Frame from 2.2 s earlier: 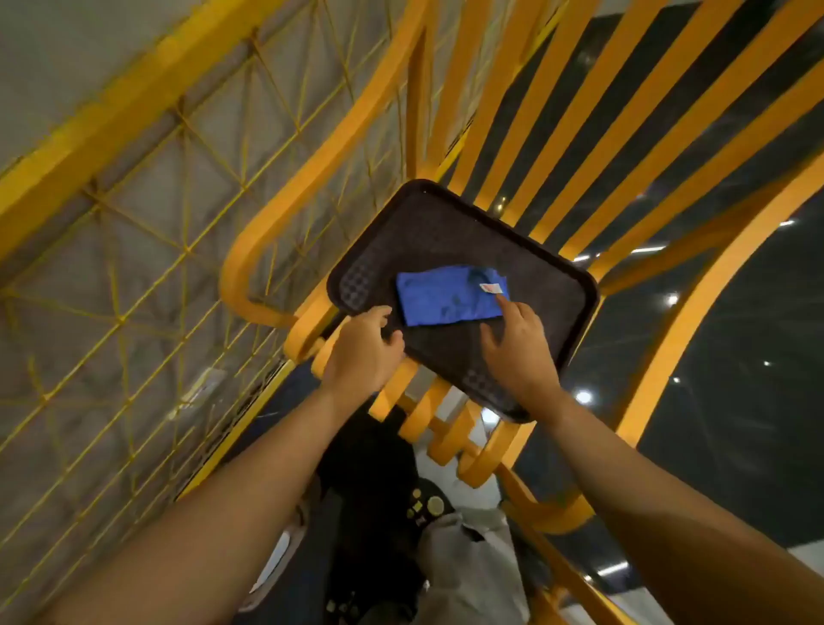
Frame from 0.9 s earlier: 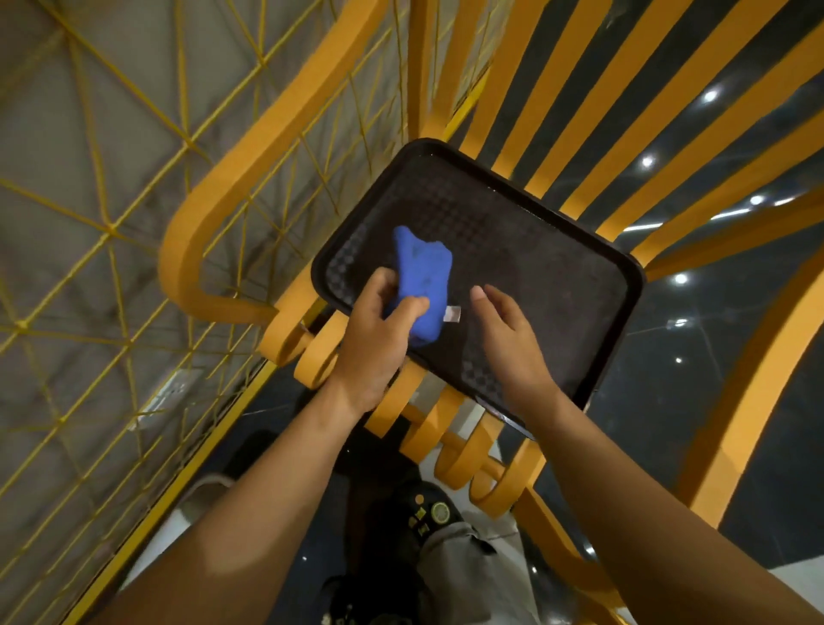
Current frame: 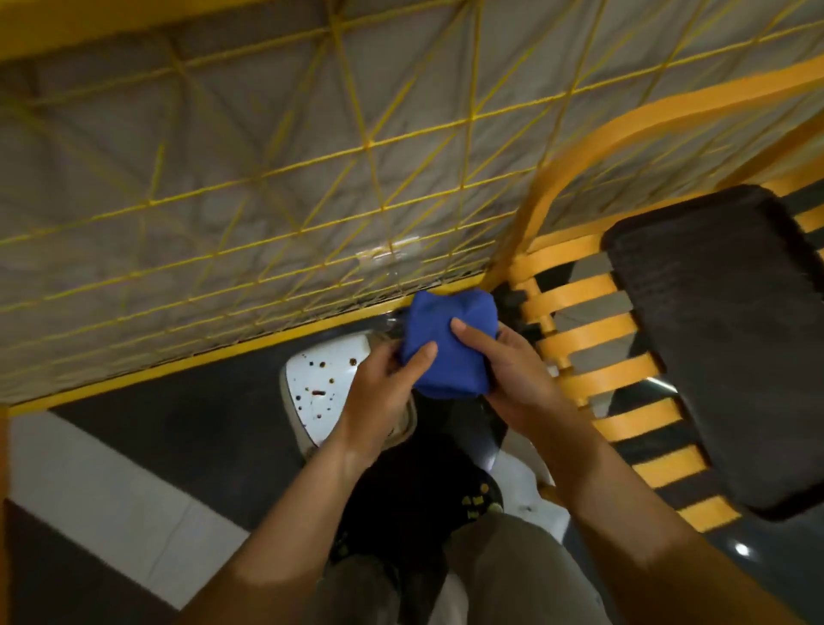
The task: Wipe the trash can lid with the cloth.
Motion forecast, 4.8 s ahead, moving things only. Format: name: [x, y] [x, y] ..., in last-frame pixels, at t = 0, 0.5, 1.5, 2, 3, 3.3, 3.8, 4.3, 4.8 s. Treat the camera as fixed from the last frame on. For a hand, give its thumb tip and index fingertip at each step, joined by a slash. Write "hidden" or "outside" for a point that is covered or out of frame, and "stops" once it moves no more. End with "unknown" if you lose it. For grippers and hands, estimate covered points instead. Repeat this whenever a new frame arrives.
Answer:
blue cloth: [451, 343] [351, 436] [190, 619] [222, 483] [308, 401] [297, 387] [294, 400] [305, 409] [298, 409]
left hand: [434, 343]/[433, 340] [360, 415]/[366, 407] [222, 528]/[231, 501] [256, 444]/[241, 435] [326, 421]/[316, 400] [316, 378]/[306, 357] [318, 400]/[309, 361] [327, 412]/[324, 370] [315, 413]/[313, 370]
right hand: [453, 326]/[442, 312] [365, 394]/[370, 387] [301, 530]/[309, 504] [338, 442]/[341, 401] [345, 394]/[341, 340] stops

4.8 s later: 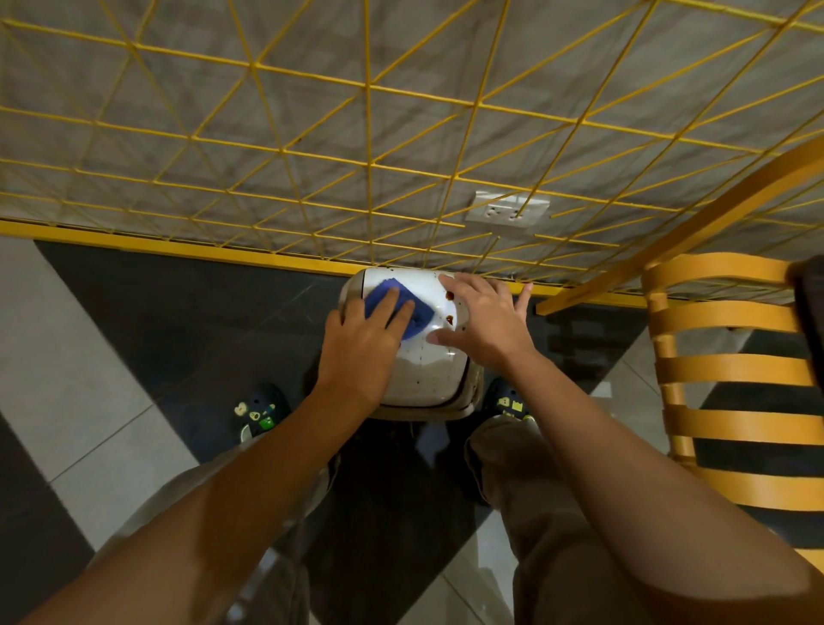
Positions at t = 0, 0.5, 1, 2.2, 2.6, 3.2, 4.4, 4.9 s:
blue cloth: [398, 308] [389, 307] [386, 320] [477, 309] [457, 293] [443, 308] [454, 333] [469, 338]
left hand: [387, 336]/[409, 283] [385, 333]/[396, 282] [383, 348]/[398, 295] [414, 302]/[426, 285] [401, 327]/[400, 273] stops
right hand: [427, 327]/[441, 267] [429, 331]/[443, 268] [428, 330]/[444, 266] [460, 313]/[477, 278] [460, 299]/[456, 259] [448, 328]/[439, 284] [469, 361]/[451, 318] [489, 370]/[465, 326]

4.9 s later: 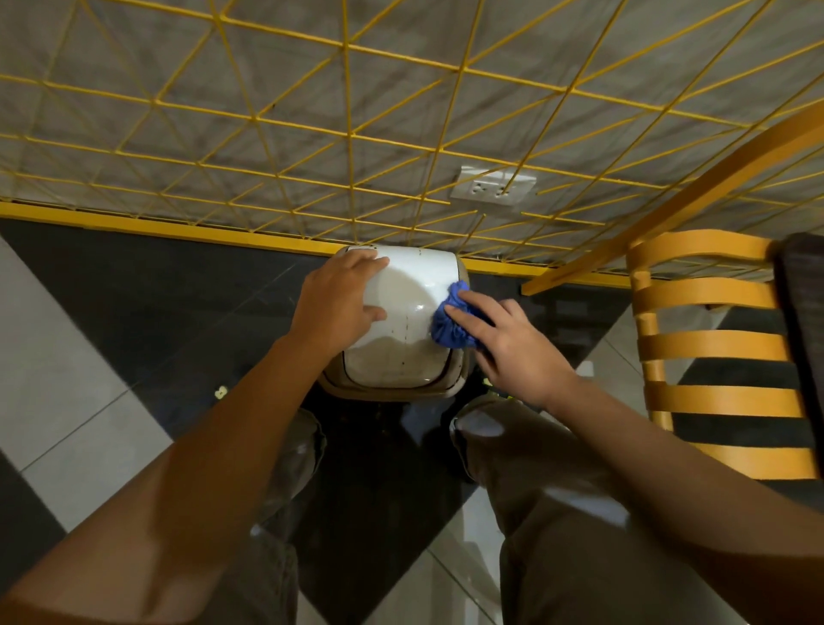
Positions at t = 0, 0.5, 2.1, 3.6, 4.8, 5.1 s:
blue cloth: [455, 317] [423, 321] [387, 328] [370, 347] [430, 349] [434, 355]
left hand: [386, 307]/[384, 250] [387, 308]/[384, 248] [396, 315]/[386, 294] [371, 377]/[355, 328] [406, 371]/[429, 340] [417, 362]/[433, 335]
right hand: [474, 349]/[450, 305] [447, 346]/[416, 306] [393, 309]/[370, 316] [447, 300]/[424, 261] [442, 295]/[422, 264] [436, 294]/[421, 266]

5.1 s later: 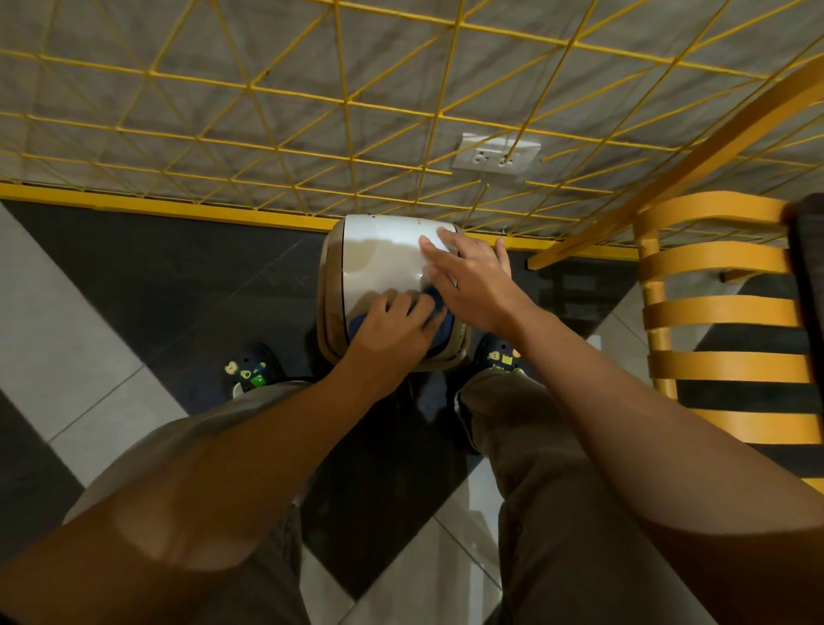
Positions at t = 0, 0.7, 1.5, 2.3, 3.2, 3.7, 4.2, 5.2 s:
blue cloth: [434, 325] [417, 329] [381, 324] [434, 270] [340, 196] [402, 214] [383, 210] [420, 225]
small trash can with white swing lid: [393, 291] [391, 291] [374, 288] [369, 286] [375, 288] [374, 281] [374, 283] [381, 280]
left hand: [417, 332]/[433, 305] [384, 344]/[414, 319] [393, 318]/[382, 307] [415, 269]/[429, 255] [364, 295]/[336, 216] [363, 285]/[333, 215] [365, 288]/[335, 217] [378, 290]/[339, 231]
right hand: [435, 263]/[420, 236] [435, 263]/[420, 236] [430, 287]/[419, 237] [428, 252]/[434, 235] [332, 199]/[345, 200] [394, 196]/[409, 208] [376, 208]/[380, 196] [411, 231]/[425, 209]

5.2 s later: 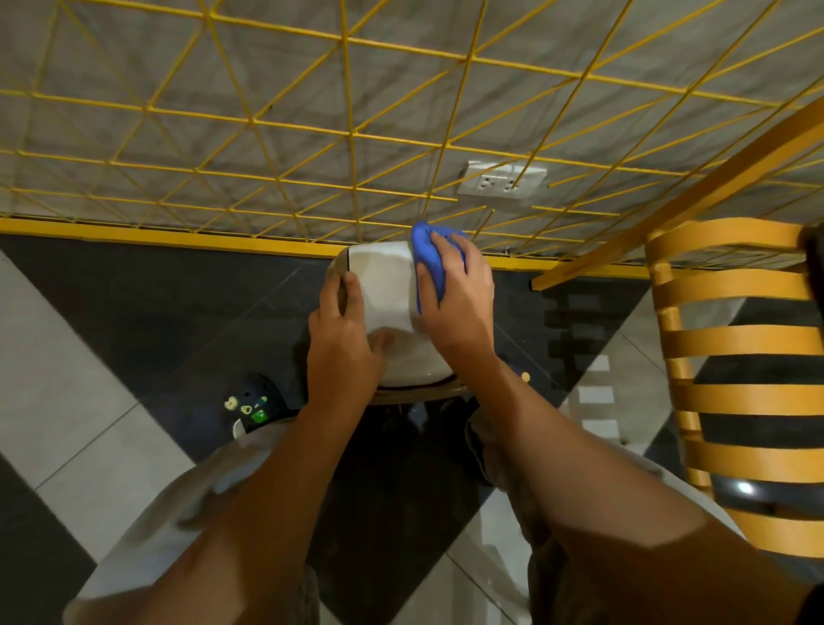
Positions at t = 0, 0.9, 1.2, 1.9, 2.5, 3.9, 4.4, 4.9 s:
blue cloth: [431, 259] [524, 334] [477, 339] [460, 390] [447, 348] [457, 375] [457, 329] [439, 381]
small trash can with white swing lid: [397, 322] [421, 339] stops
left hand: [389, 327]/[348, 267] [441, 318]/[430, 259] [481, 311]/[477, 248] [462, 330]/[470, 266] [433, 337]/[450, 271] stops
right hand: [423, 266]/[435, 242] [540, 327]/[554, 305] [484, 327]/[490, 309] [470, 364]/[456, 358] [457, 322]/[443, 321] [462, 361]/[461, 335] [460, 304]/[448, 295] [443, 368]/[438, 348]

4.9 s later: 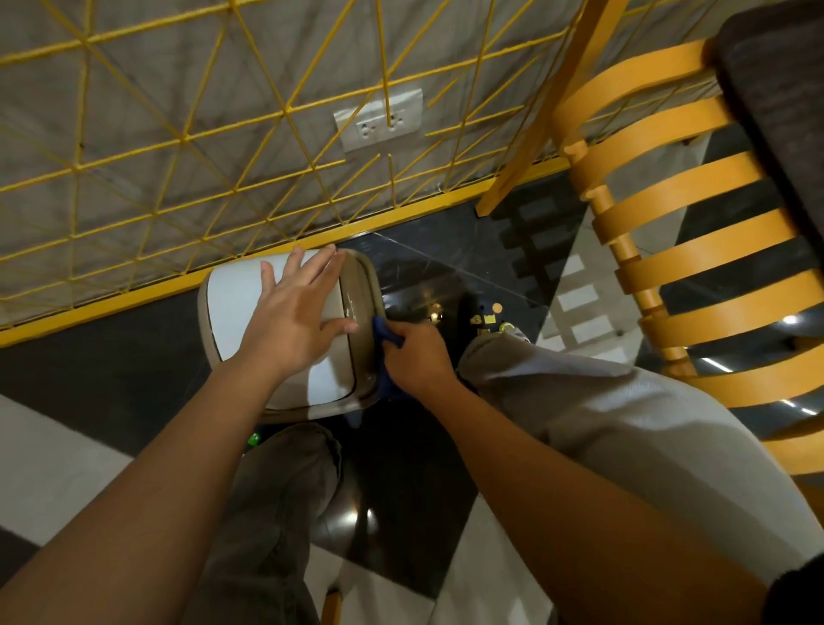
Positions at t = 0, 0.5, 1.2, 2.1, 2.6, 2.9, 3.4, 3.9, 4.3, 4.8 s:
blue cloth: [385, 353] [431, 319] [431, 343] [442, 319] [433, 250] [445, 345] [402, 418] [380, 425] [335, 408] [377, 385]
left hand: [356, 314]/[340, 241] [355, 312]/[337, 241] [358, 315]/[339, 242] [357, 317]/[340, 243] [356, 315]/[340, 243] [358, 312]/[341, 240] [355, 312]/[338, 240] [356, 314]/[321, 272] [347, 384]/[317, 355] [381, 411]/[375, 383]
right hand: [382, 340]/[374, 320] [390, 328]/[383, 299] [396, 375]/[393, 347] [408, 361]/[390, 339] [392, 294]/[379, 273] [403, 383]/[389, 361] [358, 449]/[346, 411] [381, 380]/[369, 372] [372, 329]/[363, 323] [331, 295]/[332, 235]

